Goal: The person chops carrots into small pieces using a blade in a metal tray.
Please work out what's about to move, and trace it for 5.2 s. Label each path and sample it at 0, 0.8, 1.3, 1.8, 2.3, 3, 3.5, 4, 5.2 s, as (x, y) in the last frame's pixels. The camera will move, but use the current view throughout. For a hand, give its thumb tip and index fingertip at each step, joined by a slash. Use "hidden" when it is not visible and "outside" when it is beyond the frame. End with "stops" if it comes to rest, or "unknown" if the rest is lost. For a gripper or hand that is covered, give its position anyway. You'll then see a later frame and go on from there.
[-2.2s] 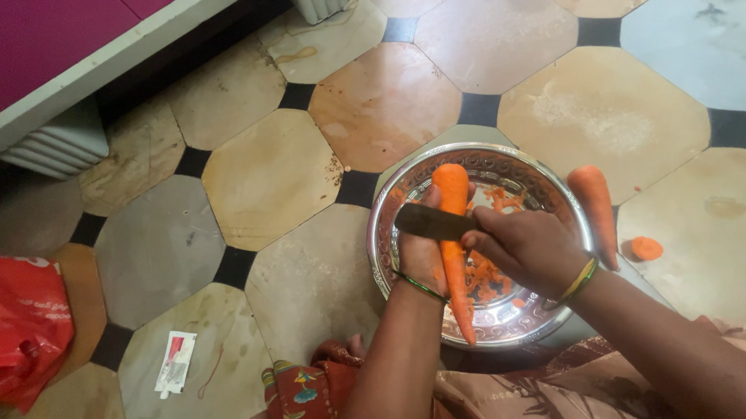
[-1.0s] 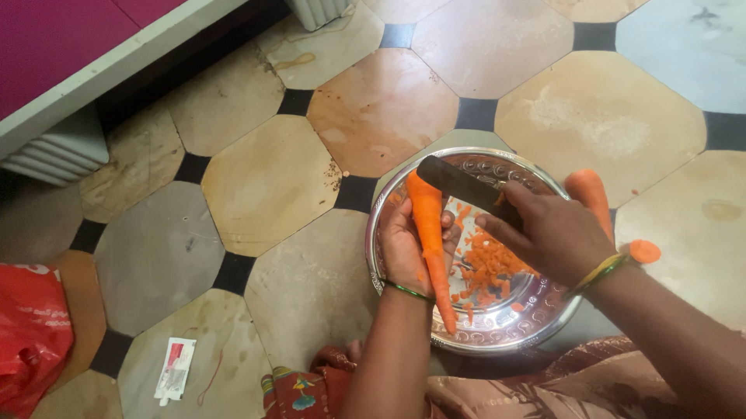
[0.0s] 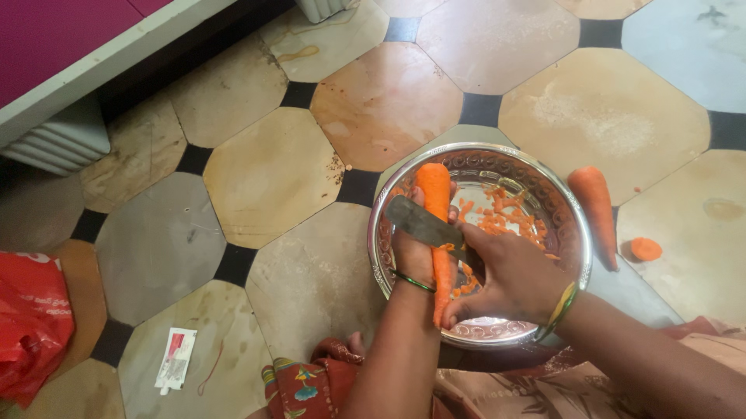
long peeled carrot: (439, 244) (431, 235) (420, 234) (444, 239) (437, 230) (430, 233) (437, 228) (431, 225) (429, 219)
long dark knife blade: (456, 240) (453, 281) (520, 189) (457, 225) (430, 264) (511, 198) (463, 260) (463, 253) (464, 247)
left hand: (412, 192)/(432, 180) (402, 190)/(423, 177) (395, 197)/(399, 177) (417, 190)/(446, 176) (417, 183)/(453, 181) (410, 193)/(427, 179) (419, 186)/(425, 170) (412, 186)/(420, 173) (404, 194)/(432, 171)
right hand: (442, 325)/(447, 222) (438, 311)/(453, 272) (519, 218)/(532, 196) (472, 224)/(478, 242) (447, 259)/(449, 271) (495, 210)/(524, 201) (438, 329)/(456, 247) (442, 307)/(468, 257) (432, 320)/(476, 250)

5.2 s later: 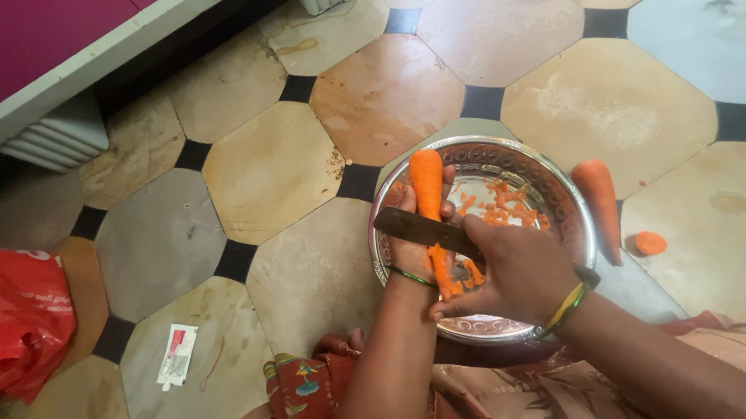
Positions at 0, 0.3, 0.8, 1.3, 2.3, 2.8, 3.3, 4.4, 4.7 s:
long peeled carrot: (429, 214) (426, 215) (422, 215) (422, 218) (422, 196) (426, 222) (398, 186) (430, 228) (447, 232)
long dark knife blade: (464, 242) (459, 253) (453, 284) (455, 273) (474, 251) (506, 222) (493, 224) (528, 192) (499, 214)
left hand: (404, 189)/(432, 166) (400, 188)/(425, 164) (398, 184)/(419, 159) (395, 186)/(419, 166) (396, 183)/(422, 166) (391, 185)/(381, 171) (404, 181)/(391, 174) (398, 179)/(437, 175) (403, 184)/(452, 162)
right hand: (431, 316)/(476, 245) (431, 321)/(443, 208) (421, 315)/(466, 293) (419, 315)/(453, 259) (457, 266)/(457, 260) (494, 238)/(501, 212) (466, 242)/(495, 239) (496, 217)/(513, 217) (474, 236)/(487, 231)

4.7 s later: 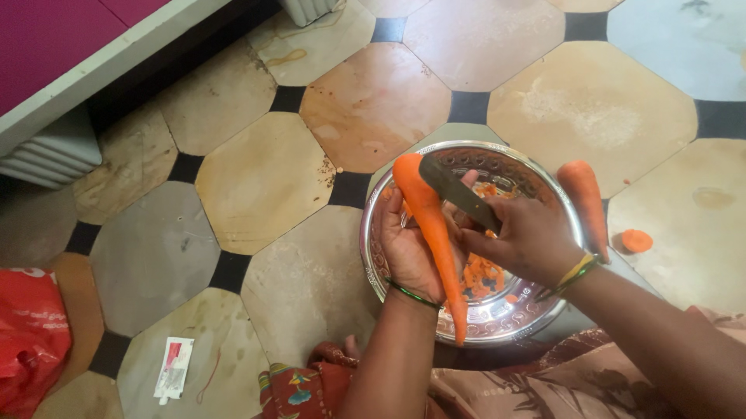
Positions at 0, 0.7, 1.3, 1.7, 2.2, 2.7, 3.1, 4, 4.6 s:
long peeled carrot: (436, 237) (436, 251) (472, 242) (418, 206) (460, 224) (474, 229) (473, 221) (465, 233) (464, 234)
long dark knife blade: (487, 218) (506, 218) (577, 267) (522, 271) (534, 225) (517, 230) (548, 205) (500, 188) (498, 202)
left hand: (392, 191)/(439, 168) (407, 198)/(438, 210) (459, 213)/(485, 211) (405, 200)/(436, 197) (446, 218)/(476, 221) (461, 218)/(492, 222) (462, 219)/(483, 211) (454, 221)/(479, 214) (455, 221)/(478, 217)
right hand: (463, 240)/(476, 235) (502, 217)/(506, 230) (498, 197)/(495, 208) (482, 189)/(472, 221) (544, 164)/(530, 197) (505, 189)/(499, 191) (530, 163)/(525, 175) (474, 226)/(492, 189) (476, 221)/(485, 212)

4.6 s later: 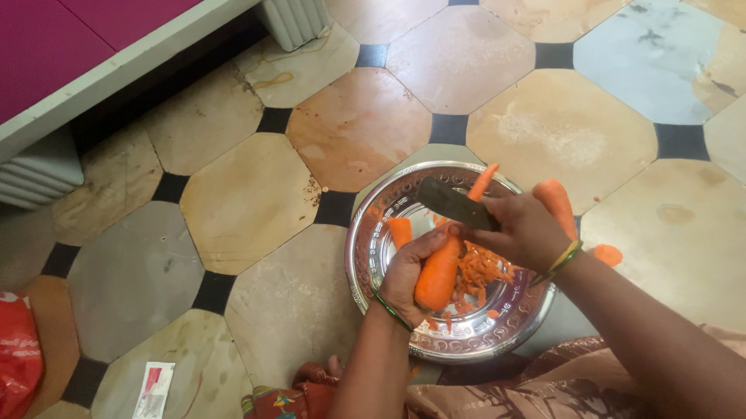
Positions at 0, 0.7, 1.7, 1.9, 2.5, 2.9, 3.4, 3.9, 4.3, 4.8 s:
long peeled carrot: (449, 247) (455, 240) (455, 247) (447, 247) (456, 239) (439, 232) (453, 242) (457, 245) (450, 248) (448, 246)
long dark knife blade: (480, 216) (480, 187) (477, 201) (458, 232) (473, 186) (438, 253) (470, 197) (467, 201) (474, 216) (471, 217)
left hand: (440, 234)/(462, 231) (438, 226)/(461, 206) (444, 227)/(468, 216) (437, 220)/(460, 223) (443, 219)/(466, 204) (425, 224)/(448, 225) (442, 221)/(467, 205) (445, 223)/(467, 216) (441, 225)/(461, 229) (439, 226)/(458, 237)
right hand: (460, 235)/(469, 226) (485, 194)/(486, 198) (467, 245)/(478, 212) (458, 243)/(480, 240) (479, 197)/(483, 200) (448, 248)/(459, 252) (478, 199)/(486, 211) (479, 204)/(472, 208) (462, 246)/(467, 217) (459, 240)/(479, 229)

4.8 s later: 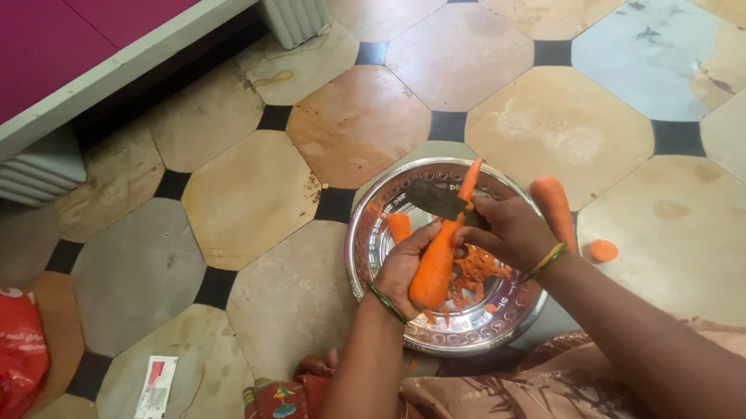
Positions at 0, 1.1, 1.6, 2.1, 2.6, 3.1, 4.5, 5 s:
long peeled carrot: (444, 242) (421, 236) (448, 240) (442, 242) (447, 238) (445, 237) (415, 234) (449, 230)
long dark knife blade: (467, 213) (473, 192) (461, 199) (440, 220) (464, 204) (467, 214) (481, 206) (460, 196)
left hand: (435, 222)/(454, 234) (409, 223)/(426, 215) (438, 225)/(456, 217) (431, 225)/(447, 226) (434, 222)/(454, 224) (433, 224)/(447, 228) (401, 221)/(418, 221) (437, 217)/(451, 204)
right hand: (455, 236)/(475, 225) (479, 199)/(497, 209) (470, 200)/(473, 215) (449, 222)/(453, 233) (467, 207)/(473, 225) (445, 253)/(474, 225) (470, 212)/(489, 219) (472, 197)/(469, 201)

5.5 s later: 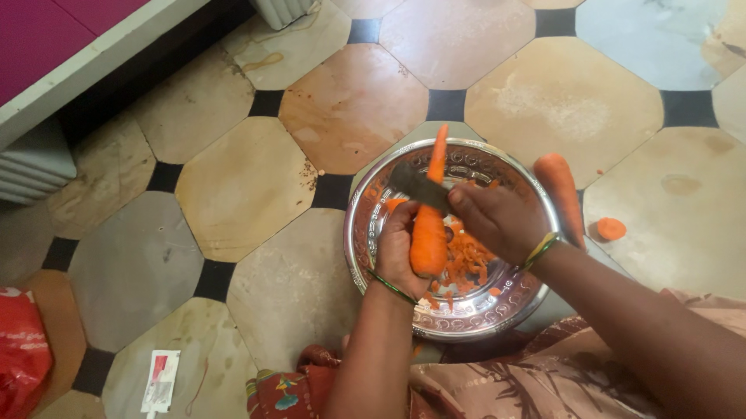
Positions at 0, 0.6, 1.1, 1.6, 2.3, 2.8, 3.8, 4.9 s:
long peeled carrot: (431, 213) (433, 224) (431, 220) (428, 224) (434, 214) (429, 219) (407, 207) (427, 213)
long dark knife blade: (443, 199) (433, 214) (463, 209) (451, 216) (450, 220) (450, 222) (432, 231) (420, 227)
left hand: (414, 198)/(433, 195) (421, 204)/(439, 200) (415, 205)/(433, 203) (412, 209)/(426, 208) (414, 208)/(435, 207) (410, 203)/(428, 205) (381, 198)/(417, 185) (419, 212)/(435, 196)
right hand: (451, 199)/(452, 222) (447, 209)/(447, 213) (446, 272)/(467, 212) (433, 283)/(458, 221) (431, 281)/(455, 226) (428, 280)/(449, 229) (426, 278)/(452, 241) (434, 224)/(445, 228)

